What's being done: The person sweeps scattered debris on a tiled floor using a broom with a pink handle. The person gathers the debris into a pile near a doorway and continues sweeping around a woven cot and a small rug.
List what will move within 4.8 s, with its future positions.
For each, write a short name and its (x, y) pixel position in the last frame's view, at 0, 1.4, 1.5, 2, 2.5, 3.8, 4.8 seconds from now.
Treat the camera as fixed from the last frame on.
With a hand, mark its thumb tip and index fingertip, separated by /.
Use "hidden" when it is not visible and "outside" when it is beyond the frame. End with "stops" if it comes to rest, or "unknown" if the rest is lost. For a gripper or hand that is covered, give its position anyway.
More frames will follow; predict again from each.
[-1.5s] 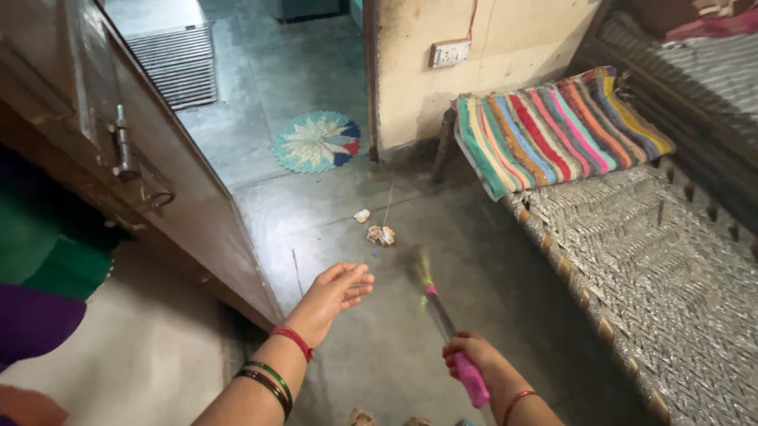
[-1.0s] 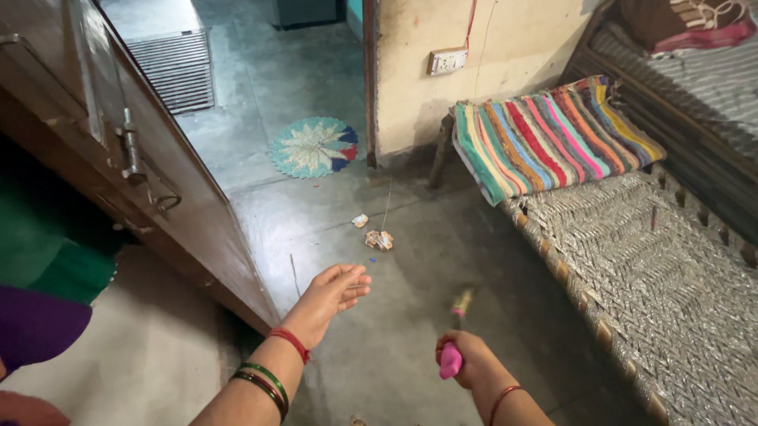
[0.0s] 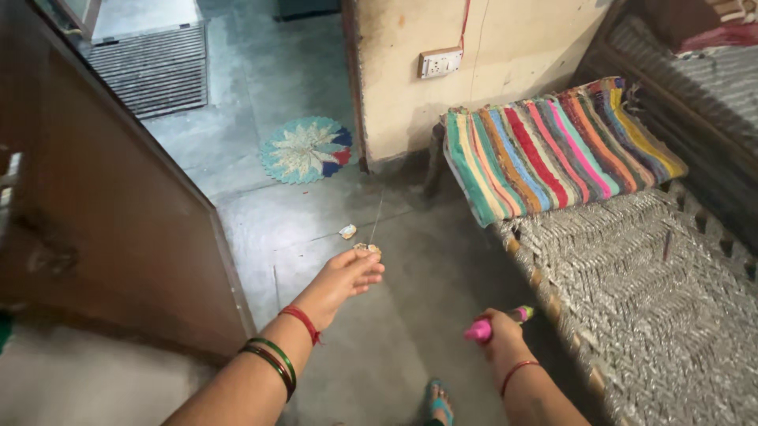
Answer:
grass broom with pink handle: (502, 322) (460, 278) (440, 276) (440, 284) (400, 301) (351, 324) (404, 333)
crumpled orange and white wrapper: (361, 247) (361, 247) (361, 247) (332, 255) stops
crumpled orange and white wrapper: (373, 251) (373, 251) (373, 251) (361, 261) (347, 250) stops
thin pale stick: (377, 218) (377, 218) (377, 218) (340, 227) stops
left hand: (371, 256)/(378, 261) (377, 230)/(384, 238) (368, 232)/(374, 240) (301, 252)/(310, 259) (259, 289)/(271, 294) (229, 316)/(245, 320) (299, 297)/(309, 302)
right hand: (481, 313)/(483, 315) (463, 308)/(471, 298) (458, 311)/(458, 298) (439, 312)/(444, 313) (407, 330)/(410, 330) (346, 354)/(348, 356) (450, 346)/(452, 328)

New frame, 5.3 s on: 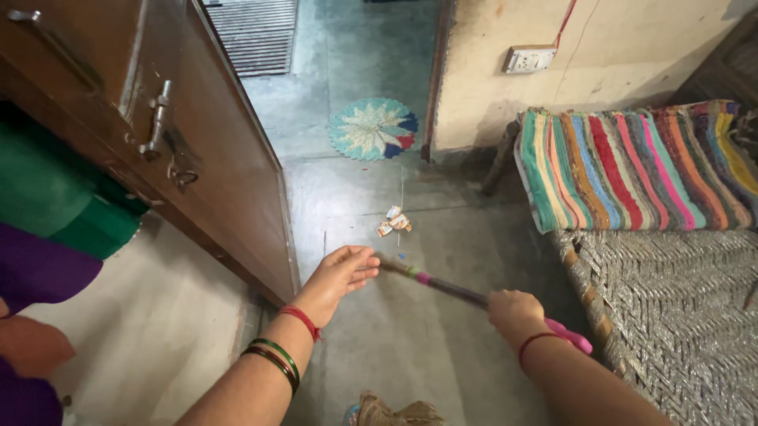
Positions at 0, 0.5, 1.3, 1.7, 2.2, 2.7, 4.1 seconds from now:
grass broom with pink handle: (458, 292) (437, 309) (451, 313) (487, 295) (503, 298) (535, 316) (555, 336)
left hand: (365, 250)/(371, 256) (356, 240)/(363, 246) (368, 241)/(374, 249) (394, 245)/(399, 251) (420, 253)/(422, 260) (438, 257)/(439, 263) (461, 264)/(460, 270)
right hand: (496, 311)/(498, 310) (481, 307)/(478, 296) (494, 316)/(496, 310) (535, 311)/(539, 305) (544, 316)/(544, 317) (584, 323)/(584, 315) (611, 338)/(613, 320)

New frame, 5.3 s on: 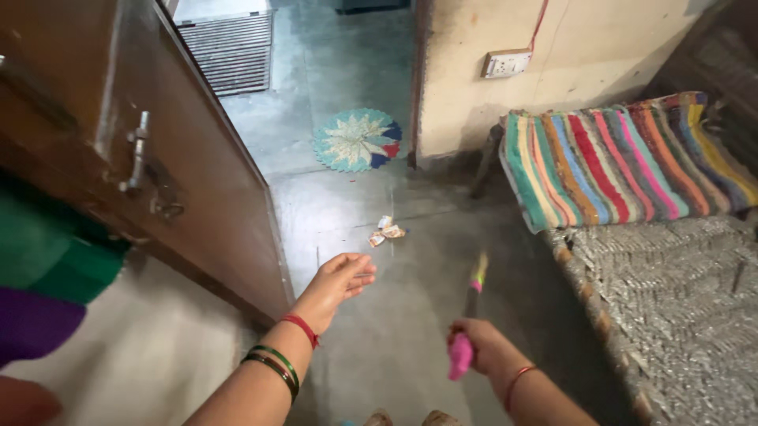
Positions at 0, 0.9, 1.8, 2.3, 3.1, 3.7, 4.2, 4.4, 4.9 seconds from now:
grass broom with pink handle: (471, 305) (402, 298) (444, 318) (508, 353) (396, 348) (398, 362) (343, 353) (355, 339) (324, 317)
brown wooden door: (163, 187) (176, 176) (273, 152) (311, 144) (318, 137) stops
left hand: (363, 259)/(368, 264) (210, 247)/(182, 234) (312, 281)/(325, 274) (328, 299)/(338, 296) (259, 318)/(271, 312) (302, 300)/(308, 292) (267, 235)/(277, 234) (256, 225)/(266, 221) (237, 208)/(230, 195)
right hand: (452, 323)/(452, 328) (398, 302)/(400, 307) (446, 338)/(444, 345) (578, 362)/(583, 346) (433, 375)/(440, 361) (442, 378)/(443, 366) (385, 366)/(390, 354) (388, 362)/(395, 351) (362, 344)/(363, 335)

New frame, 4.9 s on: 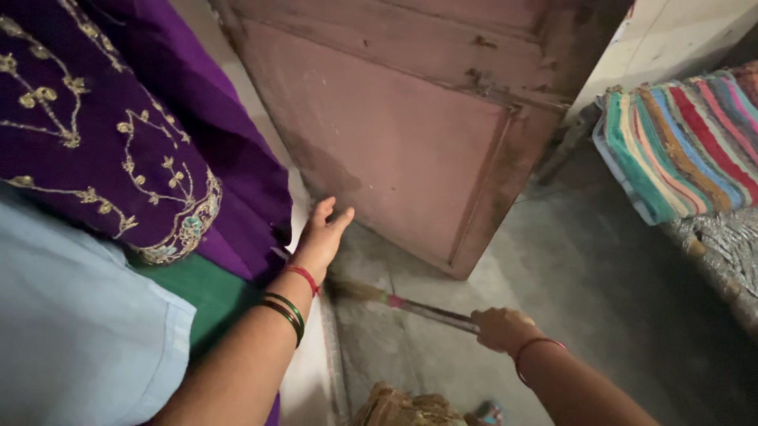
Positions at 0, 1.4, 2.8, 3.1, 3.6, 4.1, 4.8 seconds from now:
grass broom with pink handle: (436, 314) (328, 291) (389, 281) (420, 299) (443, 316) (501, 334) (562, 339)
left hand: (351, 211)/(333, 198) (252, 216)/(237, 204) (337, 219)/(326, 208) (368, 226)/(354, 214) (425, 233)/(408, 222) (439, 253)/(420, 241) (506, 272)/(495, 265)
right hand: (487, 338)/(480, 328) (335, 328)/(345, 322) (414, 302)/(416, 301) (438, 321)/(446, 329) (479, 337)/(475, 328) (550, 367)/(534, 349) (650, 359)/(634, 347)

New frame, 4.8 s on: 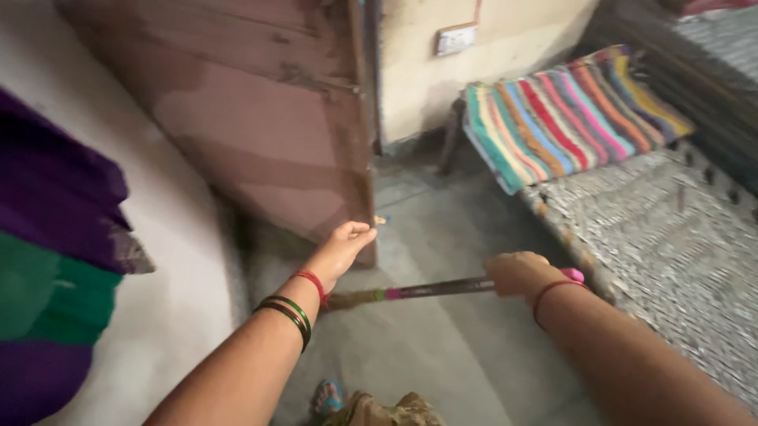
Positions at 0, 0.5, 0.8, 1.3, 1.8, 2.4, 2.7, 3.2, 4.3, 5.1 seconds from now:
grass broom with pink handle: (438, 289) (516, 297) (505, 309) (501, 294) (525, 264) (477, 258) (421, 273) (407, 251) (348, 255) (333, 259)
brown wooden door: (272, 106) (272, 106) (272, 106) (274, 91) (248, 123) (164, 190) (80, 196) stops
left hand: (373, 232)/(371, 230) (419, 252)/(410, 236) (406, 223)/(402, 206) (360, 162)/(359, 165) (348, 189)/(347, 182) (382, 219)/(373, 212) (350, 191)/(352, 194) (280, 189)/(283, 191) (258, 193)/(263, 195) (248, 195)/(252, 197)
right hand: (503, 291)/(495, 284) (594, 310)/(586, 298) (555, 308)/(558, 304) (554, 294)/(561, 294) (560, 279)/(567, 276) (522, 271)/(527, 264) (473, 277)/(467, 272) (443, 257)/(442, 255) (381, 255)/(383, 249) (367, 260)/(365, 253)

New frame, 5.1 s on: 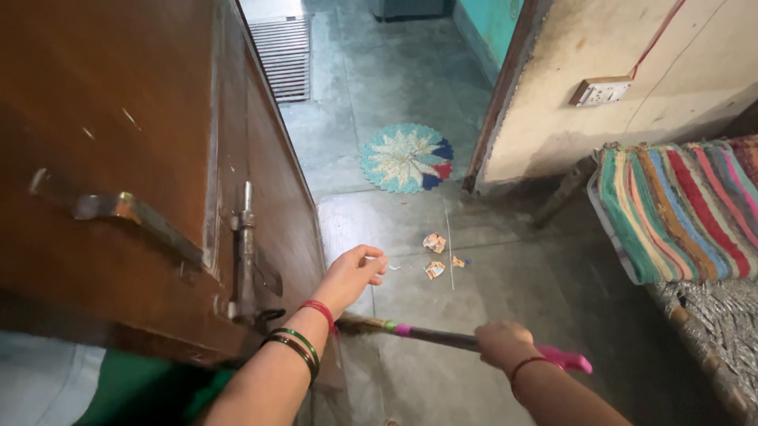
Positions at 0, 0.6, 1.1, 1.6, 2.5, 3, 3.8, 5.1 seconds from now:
grass broom with pink handle: (445, 338) (510, 305) (469, 326) (488, 308) (509, 320) (458, 321) (470, 319) (456, 317)
crumpled white wrapper: (432, 240) (432, 240) (428, 223) (394, 224) stops
crumpled orange and white wrapper: (435, 270) (435, 270) (431, 266) (363, 249) (363, 249) (363, 249) (363, 249) hidden
crumpled orange and white wrapper: (438, 245) (438, 245) (437, 241) (418, 208) stops
thin pale stick: (450, 252) (450, 252) (446, 229) (425, 221) stops
left hand: (383, 260)/(382, 258) (397, 262)/(397, 261) (400, 270)/(399, 269) (397, 263)/(397, 262) (408, 264)/(410, 264) (409, 269)/(410, 269) (412, 264)/(415, 264) (381, 248)/(384, 250)
right hand: (489, 355)/(484, 342) (508, 342)/(510, 351) (470, 360)/(472, 361) (501, 353)/(501, 328) (500, 337)/(500, 337) (460, 351)/(463, 346) (486, 353)/(490, 339) (497, 348)/(495, 338)

